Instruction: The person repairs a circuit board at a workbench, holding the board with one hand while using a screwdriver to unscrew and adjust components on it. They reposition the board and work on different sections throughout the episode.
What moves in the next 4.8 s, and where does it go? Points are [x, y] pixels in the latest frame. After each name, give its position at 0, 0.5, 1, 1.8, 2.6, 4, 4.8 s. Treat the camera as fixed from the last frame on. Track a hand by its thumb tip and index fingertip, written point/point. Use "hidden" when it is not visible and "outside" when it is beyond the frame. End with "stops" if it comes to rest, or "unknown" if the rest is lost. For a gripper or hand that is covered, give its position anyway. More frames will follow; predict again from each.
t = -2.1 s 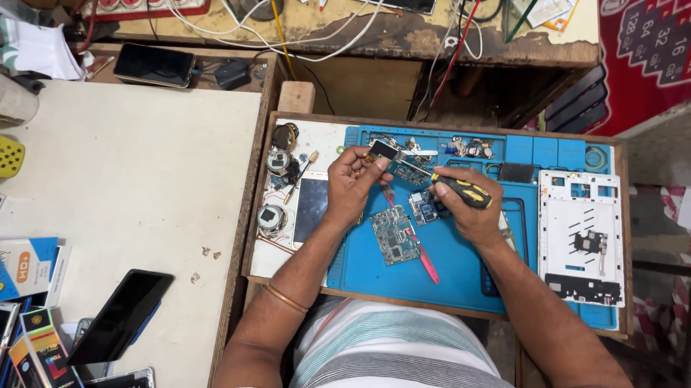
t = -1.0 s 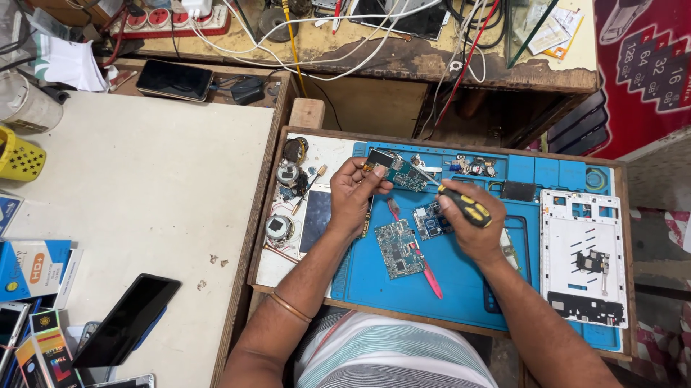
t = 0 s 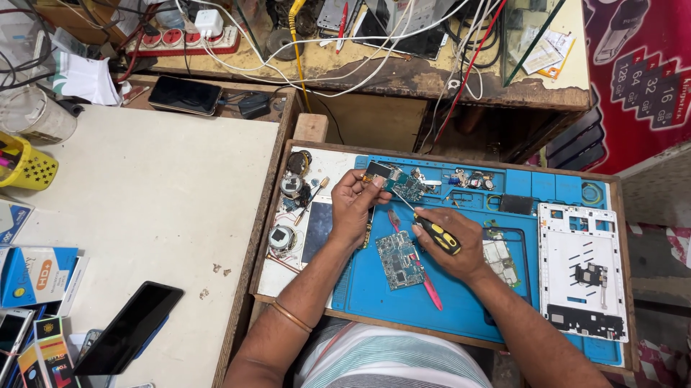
green circuit board with black module: [395, 182] [396, 182] [402, 185] [399, 183] [399, 185] [400, 184] [426, 226]
black and yellow screwdriver: [431, 227] [434, 226] [439, 225] [433, 230] [428, 230] [439, 218] [463, 201]
left hand: [379, 180]/[378, 175] [378, 180]/[377, 174] [385, 182]/[383, 177] [382, 183]/[380, 178] [382, 182]/[381, 177] [384, 184]/[383, 178] [409, 217]/[410, 209]
right hand: [415, 231]/[416, 211] [418, 230]/[419, 210] [424, 228]/[423, 209] [418, 232]/[419, 213] [412, 233]/[414, 214] [425, 223]/[424, 205] [442, 206]/[448, 186]

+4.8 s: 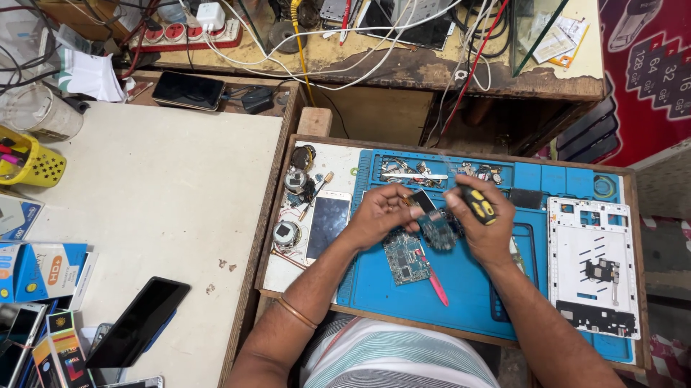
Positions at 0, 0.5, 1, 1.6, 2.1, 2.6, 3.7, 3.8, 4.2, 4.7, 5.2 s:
green circuit board with black module: [433, 221] [433, 224] [434, 220] [433, 214] [424, 215] [431, 214] [438, 216] [437, 216] [437, 215] [439, 209] [436, 205]
black and yellow screwdriver: [471, 195] [455, 204] [457, 204] [453, 203] [449, 208] [459, 207] [467, 209] [467, 208] [465, 208] [465, 202] [461, 197]
left hand: [415, 211]/[417, 204] [417, 214]/[421, 204] [421, 216]/[422, 205] [415, 214]/[412, 194] [369, 349]/[375, 346] unknown
right hand: [449, 200]/[455, 180] [434, 213]/[434, 196] [437, 211]/[440, 192] [431, 210]/[434, 193] [426, 214]/[429, 198] [435, 211]/[440, 196] [443, 213]/[447, 198] [443, 213]/[447, 198] [442, 212]/[447, 197] [442, 205]/[449, 189] [437, 199]/[444, 183]

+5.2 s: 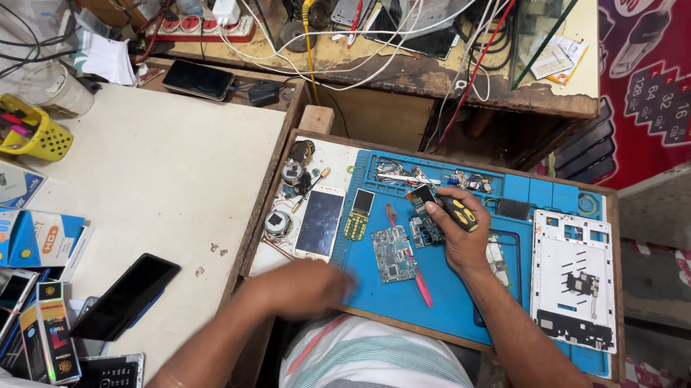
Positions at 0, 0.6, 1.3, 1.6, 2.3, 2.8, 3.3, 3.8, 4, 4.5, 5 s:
green circuit board with black module: [428, 213] [434, 215] [442, 215] [443, 208] [441, 203] [442, 204] [443, 204] [414, 172] [417, 177] [422, 185] [413, 173]
black and yellow screwdriver: [452, 208] [460, 210] [467, 213] [469, 204] [464, 202] [467, 198] [467, 197] [468, 209] [454, 217] [456, 214] [464, 207]
left hand: [338, 294]/[350, 289] [439, 138]/[417, 159] [401, 134]/[412, 127] [430, 196]/[431, 177] [424, 195]/[429, 184] [426, 194]/[433, 187] [427, 194]/[433, 191] [389, 165]/[395, 163] [394, 170]/[401, 169] [404, 174]/[410, 173] [391, 163]/[399, 161]
right hand: [429, 208]/[437, 193] [439, 212]/[449, 197] [443, 211]/[456, 196] [445, 202]/[456, 188] [442, 199]/[451, 186] [444, 196]/[454, 179] [445, 197]/[455, 180] [456, 210]/[457, 186] [442, 216]/[443, 197] [444, 210]/[441, 194] [456, 204]/[452, 189]

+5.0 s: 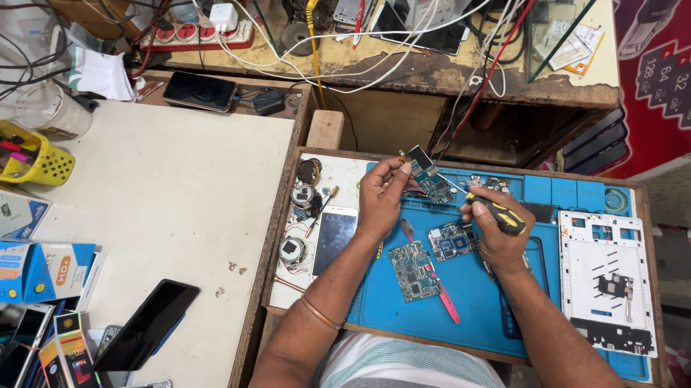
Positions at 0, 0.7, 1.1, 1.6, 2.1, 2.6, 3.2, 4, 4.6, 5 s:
green circuit board with black module: [430, 176] [450, 195] [454, 203] [456, 208] [458, 212] [453, 205] [458, 212] [428, 178] [432, 183] [425, 172]
left hand: [407, 167]/[414, 164] [430, 182]/[436, 180] [438, 189]/[445, 184] [443, 193]/[449, 192] [446, 194]/[445, 202] [438, 189]/[439, 199] [446, 195]/[443, 204] [403, 169]/[410, 175] [410, 171]/[418, 175] [400, 162]/[409, 167]
right hand: [477, 205]/[471, 190] [472, 194]/[478, 176] [469, 195]/[473, 179] [465, 198]/[472, 180] [464, 199]/[472, 181] [463, 200]/[468, 180] [463, 199]/[470, 181] [477, 208]/[480, 188] [467, 211]/[467, 195] [472, 207]/[474, 189]

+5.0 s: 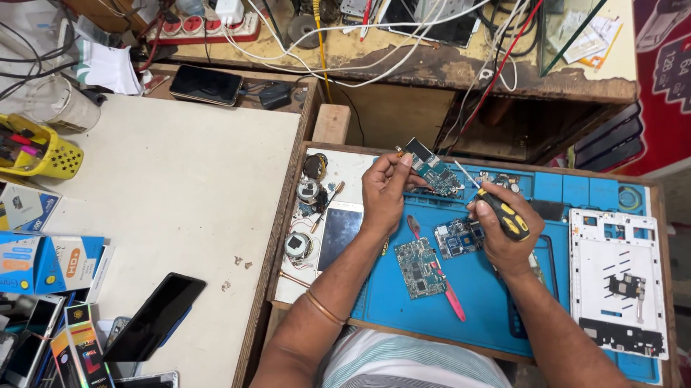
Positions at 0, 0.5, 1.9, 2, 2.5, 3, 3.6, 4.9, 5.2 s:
green circuit board with black module: [433, 168] [435, 168] [423, 164] [425, 167] [426, 167] [431, 170] [431, 173] [436, 196] [421, 211]
black and yellow screwdriver: [497, 208] [500, 208] [485, 222] [484, 221] [478, 222] [478, 220] [476, 222] [491, 197] [473, 203]
left hand: [408, 158]/[416, 163] [409, 156]/[418, 162] [399, 155]/[408, 160] [401, 155]/[410, 160] [401, 157]/[409, 161] [408, 159]/[415, 162] [408, 162]/[416, 165] [409, 199]/[404, 175] [402, 218]/[401, 196]
right hand: [480, 205]/[483, 186] [486, 202]/[482, 188] [468, 217]/[467, 205] [466, 218]/[469, 203] [461, 220]/[466, 206] [459, 217]/[464, 203] [459, 218]/[461, 206] [470, 194]/[476, 179] [451, 202]/[456, 188]

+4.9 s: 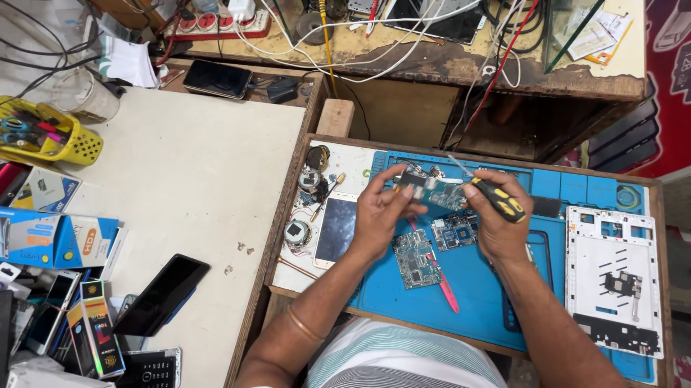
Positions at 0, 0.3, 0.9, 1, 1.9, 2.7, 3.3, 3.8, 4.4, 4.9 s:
green circuit board with black module: [435, 191] [421, 205] [410, 188] [395, 181] [400, 187] [399, 184] [425, 204] [429, 215] [432, 223] [433, 221]
black and yellow screwdriver: [490, 193] [473, 199] [477, 201] [480, 208] [461, 224] [470, 216] [486, 198] [462, 207] stops
left hand: [408, 193]/[405, 170] [401, 212]/[402, 191] [391, 200]/[387, 181] [379, 195]/[373, 176] [385, 201]/[382, 180] [384, 198]/[382, 178] [404, 210]/[406, 188] [409, 215]/[409, 184] [413, 222]/[416, 192] [413, 219]/[413, 189]
right hand: [469, 189]/[476, 174] [451, 197]/[456, 183] [456, 198]/[459, 183] [458, 202]/[462, 187] [440, 221]/[436, 208] [450, 214]/[444, 203] [465, 195]/[469, 178] [438, 215]/[439, 194] stops

